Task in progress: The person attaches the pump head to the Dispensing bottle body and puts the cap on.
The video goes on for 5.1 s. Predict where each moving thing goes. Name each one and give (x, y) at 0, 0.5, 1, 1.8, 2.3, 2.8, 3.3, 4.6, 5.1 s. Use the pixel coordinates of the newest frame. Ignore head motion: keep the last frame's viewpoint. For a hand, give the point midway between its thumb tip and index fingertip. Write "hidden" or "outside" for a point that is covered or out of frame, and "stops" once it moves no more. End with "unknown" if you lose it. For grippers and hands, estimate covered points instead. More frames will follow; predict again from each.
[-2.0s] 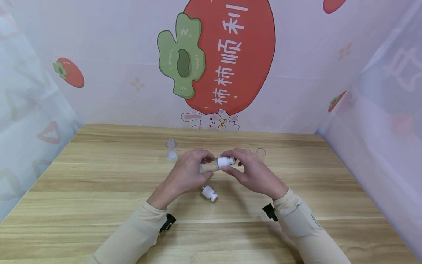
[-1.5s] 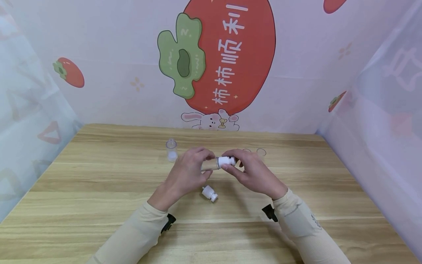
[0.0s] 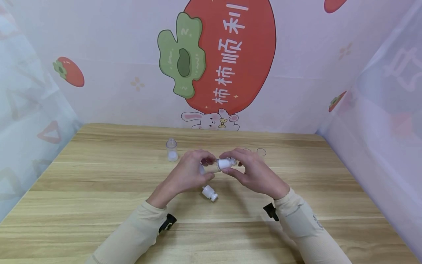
left hand: (212, 170) (212, 167) (211, 164) (209, 164) stops
right hand: (218, 167) (220, 165) (220, 164) (223, 163) (233, 155) (239, 153) (241, 155) stops

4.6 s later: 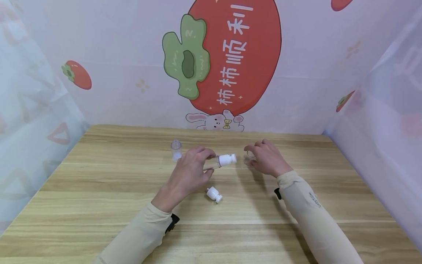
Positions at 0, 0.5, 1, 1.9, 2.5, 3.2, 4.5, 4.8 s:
clear plastic cap: (250, 157) (249, 157) (248, 157) (247, 159) (245, 157) (243, 153) stops

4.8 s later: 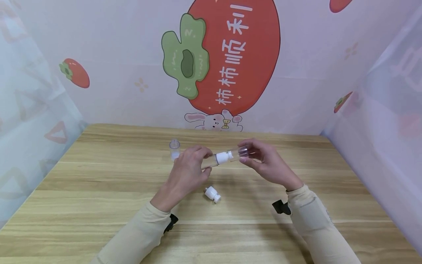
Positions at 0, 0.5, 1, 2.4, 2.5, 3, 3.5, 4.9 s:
clear dispensing bottle body: (208, 162) (209, 162) (210, 163) (211, 164) (211, 164) (212, 165) (210, 164) (204, 155)
white pump head: (224, 157) (225, 157) (226, 158) (226, 160) (226, 160) (227, 160) (226, 158) (207, 143)
clear plastic cap: (239, 153) (236, 155) (233, 156) (228, 160) (228, 160) (228, 160) (227, 157) (207, 141)
left hand: (207, 163) (209, 163) (210, 164) (213, 167) (213, 167) (214, 168) (213, 165) (203, 152)
right hand: (236, 154) (233, 156) (230, 158) (225, 162) (225, 162) (225, 163) (228, 157) (224, 171)

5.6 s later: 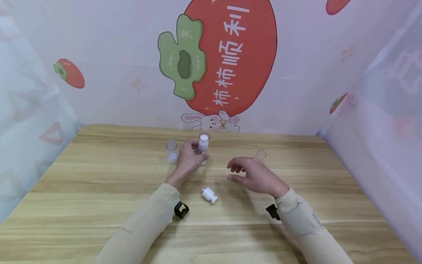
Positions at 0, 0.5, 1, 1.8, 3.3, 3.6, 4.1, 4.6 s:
left hand: (201, 150) (200, 150) (199, 149) (193, 150) (169, 138) (168, 142) (170, 147) (168, 149)

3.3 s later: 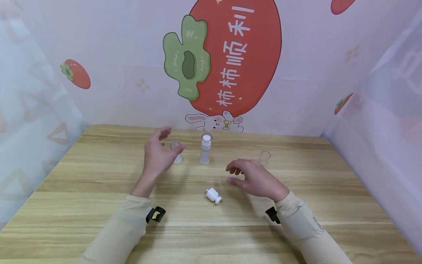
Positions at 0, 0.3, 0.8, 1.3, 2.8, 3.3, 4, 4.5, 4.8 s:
clear dispensing bottle body: (176, 152) (176, 152) (176, 152) (176, 151) (181, 146) (183, 144) (185, 145) stops
left hand: (173, 138) (172, 142) (174, 147) (172, 149) (180, 142) (183, 141) (186, 143) (188, 144) (189, 146)

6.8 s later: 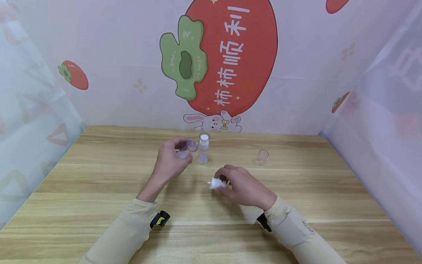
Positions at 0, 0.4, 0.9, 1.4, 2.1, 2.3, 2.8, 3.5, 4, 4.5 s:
clear dispensing bottle body: (188, 149) (189, 150) (192, 151) (195, 155) (197, 157) (197, 158) (200, 160) (202, 163) (203, 164) (205, 166)
white pump head: (218, 183) (221, 180) (224, 175) (226, 171) (227, 166) (228, 164) (230, 160) stops
left hand: (188, 150) (190, 151) (193, 153) (195, 156) (196, 158) (197, 159) (200, 163) (202, 165) (203, 166) (205, 169)
right hand: (213, 187) (216, 183) (218, 179) (220, 175) (222, 169) (223, 167) (224, 164) stops

